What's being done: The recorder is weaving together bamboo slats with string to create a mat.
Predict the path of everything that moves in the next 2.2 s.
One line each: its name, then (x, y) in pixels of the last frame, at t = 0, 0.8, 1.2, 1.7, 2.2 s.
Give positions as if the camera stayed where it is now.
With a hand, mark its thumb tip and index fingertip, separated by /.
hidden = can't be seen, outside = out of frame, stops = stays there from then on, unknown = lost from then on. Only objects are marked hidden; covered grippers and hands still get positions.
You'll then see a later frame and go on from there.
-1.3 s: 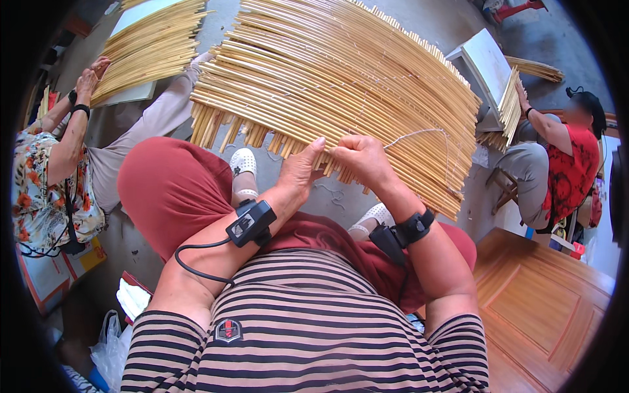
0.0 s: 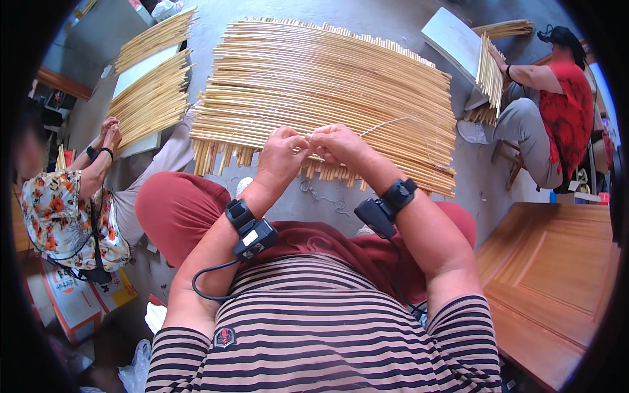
thin white string: (393, 121) (382, 152) (457, 152) (469, 174) (472, 187)
left hand: (308, 146)/(306, 138) (283, 106)/(284, 117) (292, 117)/(286, 125) (284, 112)/(284, 122) (286, 109)/(289, 114)
right hand: (309, 136)/(313, 148) (453, 191)/(454, 196) (477, 157)/(474, 157) (489, 174)/(489, 174) (486, 194)/(485, 197)

